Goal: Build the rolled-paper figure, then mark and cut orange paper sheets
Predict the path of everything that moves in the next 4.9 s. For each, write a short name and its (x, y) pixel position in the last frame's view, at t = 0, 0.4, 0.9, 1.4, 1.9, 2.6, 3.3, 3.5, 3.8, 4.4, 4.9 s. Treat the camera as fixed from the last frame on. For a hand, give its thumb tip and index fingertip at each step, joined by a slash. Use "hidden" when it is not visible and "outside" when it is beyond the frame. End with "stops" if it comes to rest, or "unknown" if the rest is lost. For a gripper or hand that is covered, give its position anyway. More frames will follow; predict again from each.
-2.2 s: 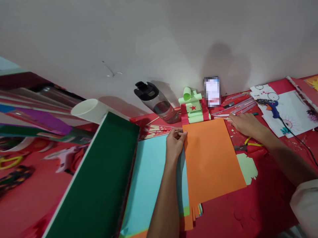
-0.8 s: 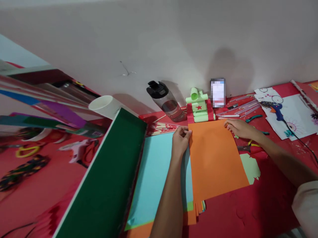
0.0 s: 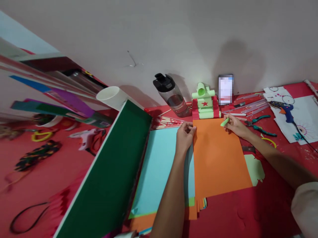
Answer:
light green pen-style cutter: (225, 122) (227, 113) (231, 110) (237, 118) (234, 119) (230, 121) (229, 121) (229, 121) (229, 121) (230, 121) (240, 119)
right hand: (221, 125)/(225, 122) (222, 119)/(219, 118) (226, 117)/(220, 116) (225, 120)/(227, 120) (224, 122)/(225, 121) (225, 121)/(224, 120) (225, 122)/(222, 120) (225, 122)/(222, 120) (225, 122)/(222, 120) (224, 122)/(222, 121) (237, 120)/(230, 118)

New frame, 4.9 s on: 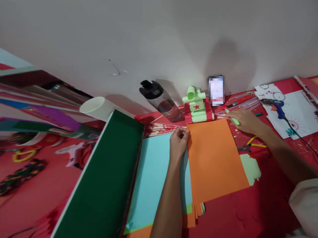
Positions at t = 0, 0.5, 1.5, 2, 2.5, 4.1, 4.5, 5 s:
orange paper sheet: (215, 161) (215, 161) (218, 186) (196, 174) (198, 175) (210, 172) (221, 160) (218, 158)
light green pen-style cutter: (234, 119) (235, 126) (257, 104) (231, 132) (231, 139) hidden (257, 135) (238, 139)
yellow-handled scissors: (249, 146) (249, 146) (249, 146) (249, 146) (247, 148) hidden (252, 137) (271, 139)
left hand: (190, 131)/(187, 132) (191, 131)/(186, 133) (204, 152)/(197, 151) (181, 148)/(174, 144) (183, 148)/(174, 144) (192, 146)/(188, 143) (200, 136)/(193, 136) (197, 133)/(190, 138)
right hand: (231, 120)/(223, 118) (237, 124)/(227, 123) (255, 108)/(251, 104) (234, 135)/(228, 136) (229, 140)/(222, 142) unknown

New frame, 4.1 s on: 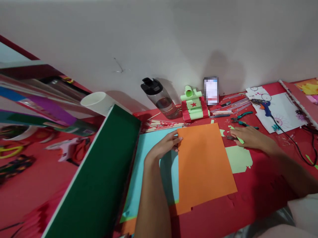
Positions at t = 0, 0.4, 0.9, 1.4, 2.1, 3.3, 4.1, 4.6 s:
orange paper sheet: (204, 164) (214, 153) (212, 151) (212, 151) (213, 152) (216, 168) stops
light green pen-style cutter: hidden (247, 131) (230, 134) (231, 131) (234, 128) (227, 130) stops
yellow-handled scissors: hidden (242, 132) (258, 132) stops
left hand: (187, 140)/(183, 138) (195, 131)/(188, 132) (193, 128)/(186, 134) (193, 128)/(186, 135) (193, 130)/(185, 134) (198, 143)/(190, 143) stops

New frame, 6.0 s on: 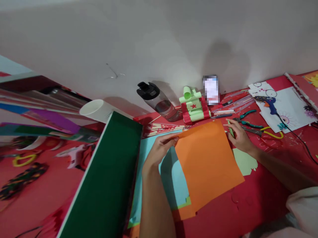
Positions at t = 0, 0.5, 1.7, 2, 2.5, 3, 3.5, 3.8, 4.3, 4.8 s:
orange paper sheet: (208, 163) (206, 165) (212, 170) stops
light green pen-style cutter: (231, 131) (242, 124) (241, 133) (239, 136) (233, 137) (227, 140) (226, 141) (226, 142) (227, 142) hidden
left hand: (179, 138)/(181, 137) (183, 139)/(181, 143) (216, 136)/(216, 133) (229, 139)/(228, 137) (215, 134)/(214, 132) (219, 139)/(219, 139) (221, 139)/(220, 140) (222, 141)/(222, 142) (222, 139)/(225, 139) (214, 135)/(212, 132)
right hand: (228, 132)/(223, 126) (237, 125)/(237, 109) (229, 136)/(231, 123) (226, 140)/(229, 126) (225, 137)/(227, 134) (221, 142)/(223, 144) (221, 143)/(223, 145) (221, 144)/(223, 146) (221, 144)/(219, 136) (224, 139)/(217, 134)

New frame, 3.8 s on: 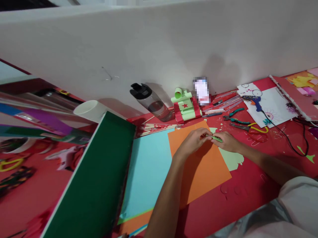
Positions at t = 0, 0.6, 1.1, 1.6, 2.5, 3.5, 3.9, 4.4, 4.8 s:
orange paper sheet: (201, 163) (201, 163) (201, 163) (201, 164) (203, 161) (213, 158) stops
left hand: (211, 137)/(211, 138) (210, 134)/(214, 135) (203, 131)/(202, 129) (178, 134)/(178, 130) (185, 128)/(184, 127) (197, 137)/(196, 133) (196, 136)/(196, 132) (196, 135)/(197, 131) (199, 134)/(198, 131)
right hand: (211, 140)/(213, 142) (210, 140)/(209, 133) (213, 135)/(207, 131) (215, 137)/(209, 133) (210, 123)/(201, 119) (211, 126)/(202, 127) (208, 132)/(200, 125) (207, 132)/(199, 125) (208, 132)/(200, 129)

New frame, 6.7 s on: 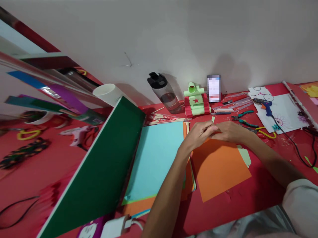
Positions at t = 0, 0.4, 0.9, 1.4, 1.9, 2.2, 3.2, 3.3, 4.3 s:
orange paper sheet: (220, 165) (221, 162) (221, 160) (218, 155) (217, 149) (217, 149) (217, 142) (216, 140) (212, 142)
left hand: (217, 125)/(207, 134) (206, 122)/(206, 131) (206, 133)/(206, 131) (205, 131)/(204, 126) (205, 126)/(205, 121) (203, 125)/(207, 122) (200, 120)/(202, 116) (196, 117)/(201, 119) (197, 127)/(196, 125)
right hand: (214, 135)/(211, 137) (218, 130)/(208, 132) (218, 130)/(211, 125) (220, 128)/(214, 124) (223, 121)/(213, 118) (220, 127)/(212, 118) (215, 125)/(217, 117) (216, 125)/(217, 116) (226, 120)/(217, 116)

